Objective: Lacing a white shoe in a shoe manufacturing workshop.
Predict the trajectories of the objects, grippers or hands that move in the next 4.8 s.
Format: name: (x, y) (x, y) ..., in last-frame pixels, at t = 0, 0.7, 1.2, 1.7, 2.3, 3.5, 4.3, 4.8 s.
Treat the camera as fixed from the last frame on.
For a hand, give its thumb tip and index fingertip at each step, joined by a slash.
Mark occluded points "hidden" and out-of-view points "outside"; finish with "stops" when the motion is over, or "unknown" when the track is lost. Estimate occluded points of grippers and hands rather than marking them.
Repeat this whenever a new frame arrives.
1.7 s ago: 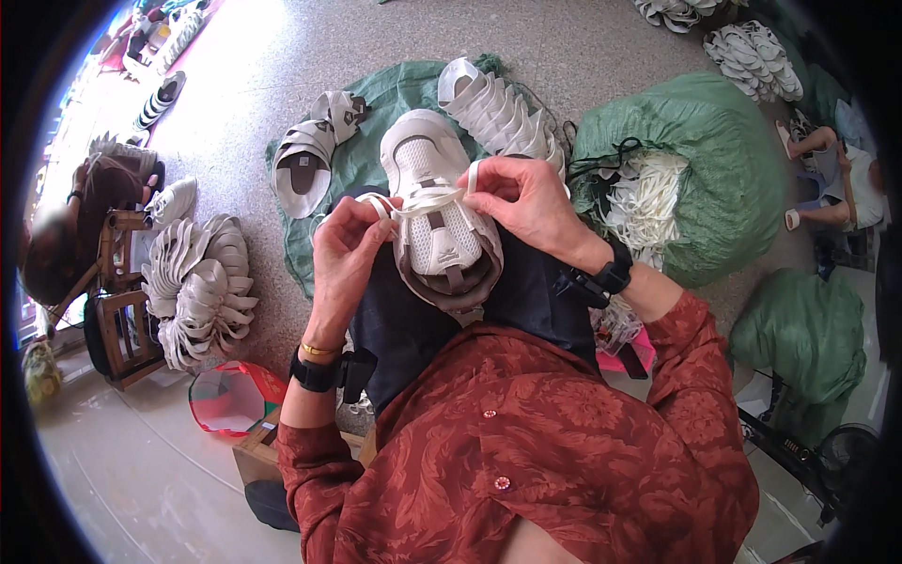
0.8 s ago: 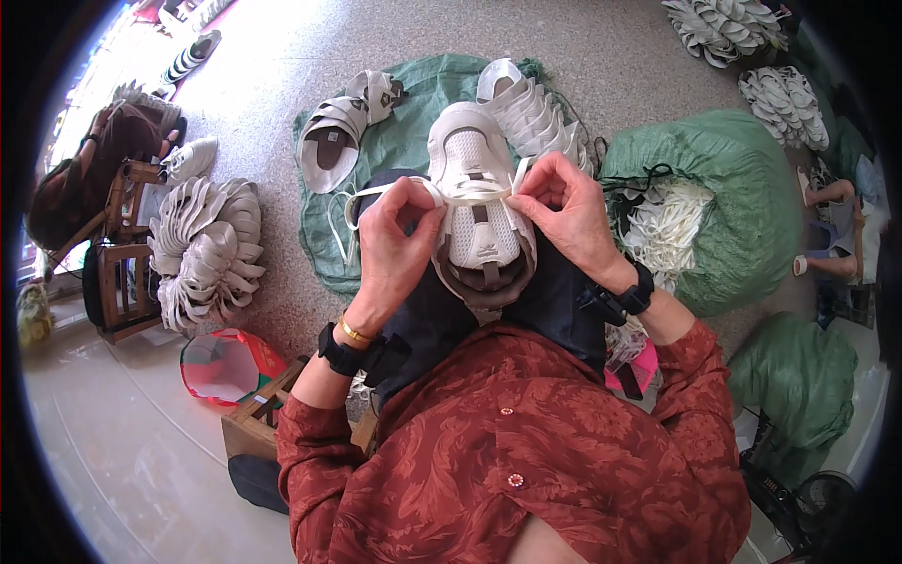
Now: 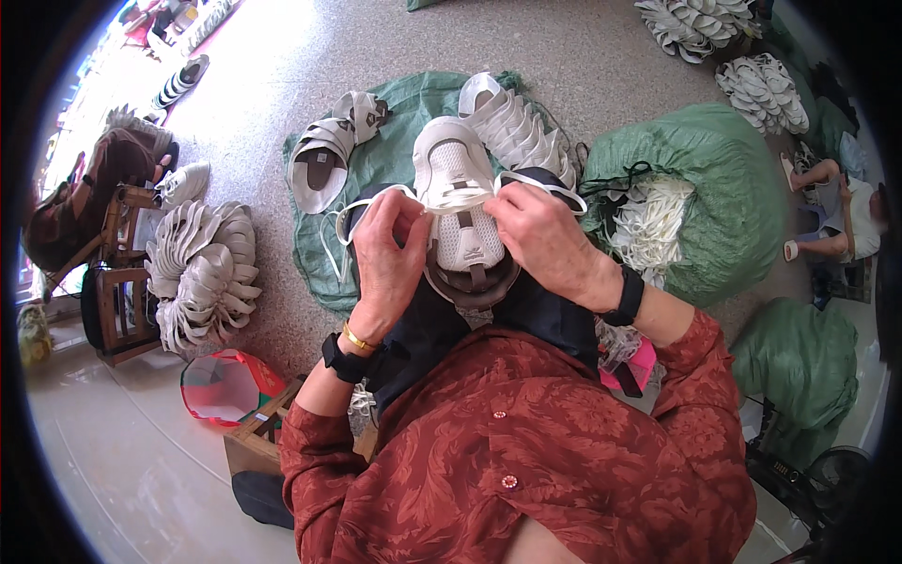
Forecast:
white shoelace: (457, 200) (437, 204) (455, 200) (473, 182) (456, 213) (464, 207) (461, 208) (452, 222)
left hand: (426, 216)/(413, 214) (426, 231)/(417, 221) (425, 227)/(417, 219) (475, 217)/(468, 214) (275, 263)/(273, 279) (443, 250)/(428, 249) (433, 246)/(415, 242) (378, 281)/(354, 279)
right hand: (505, 223)/(500, 212) (442, 225)/(445, 214) (487, 190)/(494, 194) (496, 155)/(494, 175) (672, 224)/(673, 234) (497, 197)/(498, 189) (484, 194)/(479, 189) (450, 211)/(449, 204)

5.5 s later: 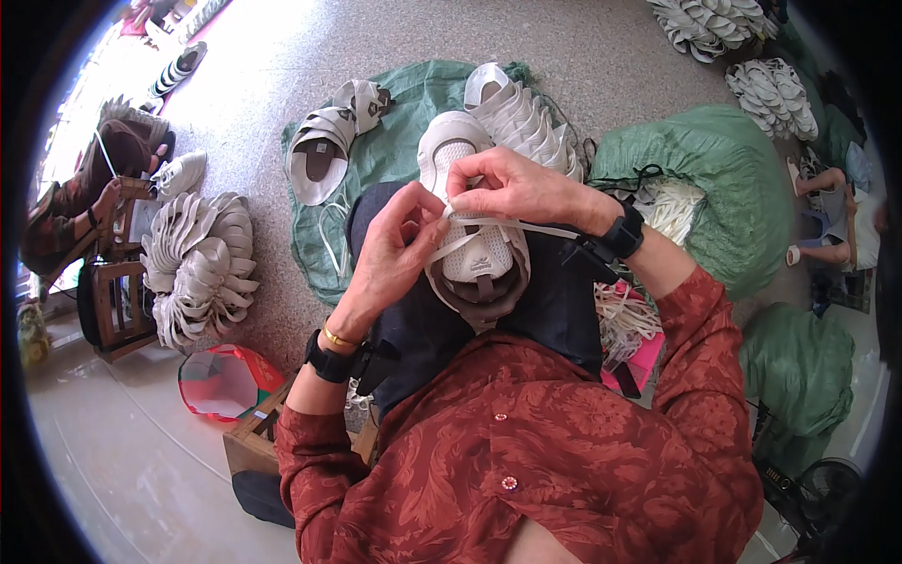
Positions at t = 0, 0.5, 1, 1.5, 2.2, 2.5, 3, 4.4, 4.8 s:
white shoelace: (465, 220) (468, 214) (469, 216) (470, 214) (470, 213) (470, 214) (471, 208) (474, 200) (472, 199)
left hand: (450, 225)/(442, 216) (446, 227)/(436, 224) (442, 244)/(423, 240) (438, 270)/(418, 261) (411, 256)/(395, 259) (413, 255)/(400, 257) (408, 259)/(400, 261) (461, 255)/(450, 241) (458, 284)/(458, 256)
right hand: (454, 208)/(459, 208) (511, 233)/(521, 229) (564, 251)/(571, 243) (547, 230)/(553, 225) (552, 208)/(554, 201) (558, 234)/(559, 225) (534, 154)/(531, 142) (496, 239)/(499, 230) (498, 230)/(507, 228)

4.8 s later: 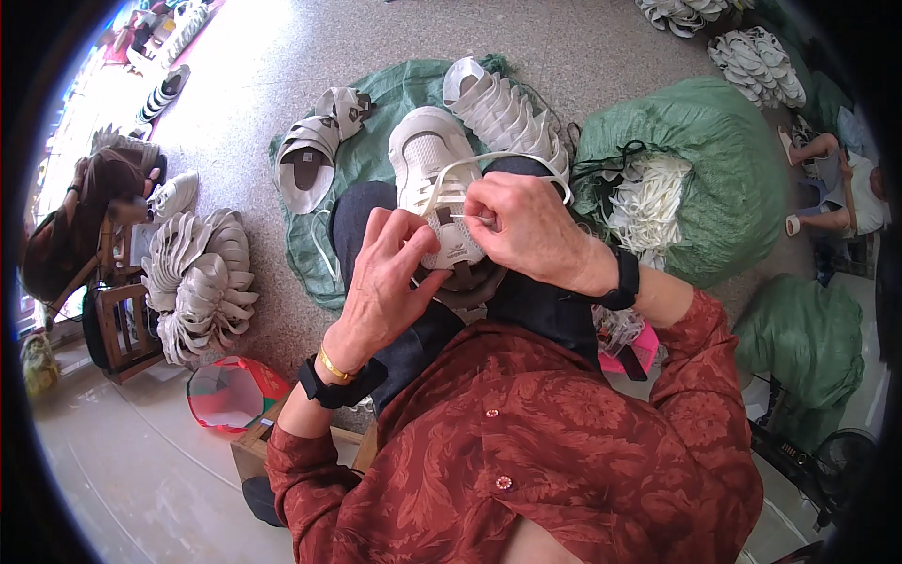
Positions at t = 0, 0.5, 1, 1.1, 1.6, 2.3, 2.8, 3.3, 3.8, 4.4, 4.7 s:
white shoelace: (444, 189) (442, 191) (441, 191) (442, 190) (439, 189) (438, 186) (438, 200) (426, 212) (433, 206) (443, 201) (442, 196)
left hand: (439, 274)/(434, 246) (439, 275)/(435, 252) (440, 275)/(433, 254) (440, 275)/(432, 253) (424, 232)/(416, 217) (426, 218)/(415, 211) (260, 274)/(257, 278) (258, 304)/(252, 302) (404, 234)/(393, 233) (428, 229)/(418, 204) (415, 200)/(400, 195)
right hand: (473, 217)/(481, 214) (471, 217)/(479, 211) (471, 218)/(473, 216) (465, 216)/(468, 215) (448, 215)/(449, 217) (452, 212)/(451, 215) (474, 183)/(466, 183) (441, 187)/(438, 181) (465, 215)/(466, 204) (493, 212)/(487, 201) (515, 207)/(510, 195)

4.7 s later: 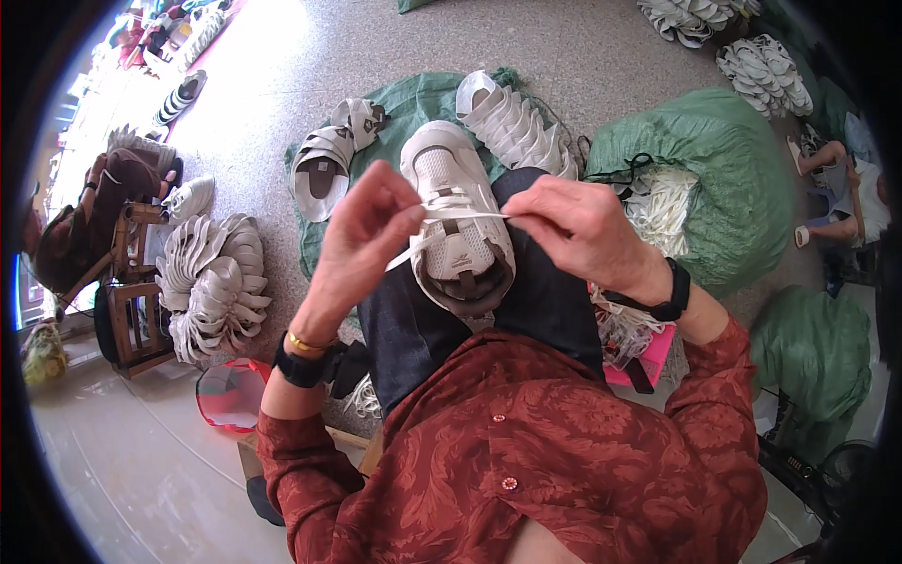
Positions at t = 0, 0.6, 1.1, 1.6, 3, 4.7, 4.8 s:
left hand: (425, 211)/(411, 206) (328, 204)/(318, 214) (323, 219)/(310, 228) (436, 245)/(432, 232) (424, 238)/(419, 233) (433, 235)/(431, 228) (433, 234)/(431, 227)
right hand: (521, 220)/(516, 208) (590, 209)/(580, 196) (490, 235)/(493, 222) (462, 246)/(463, 228) (471, 234)/(470, 226) stops

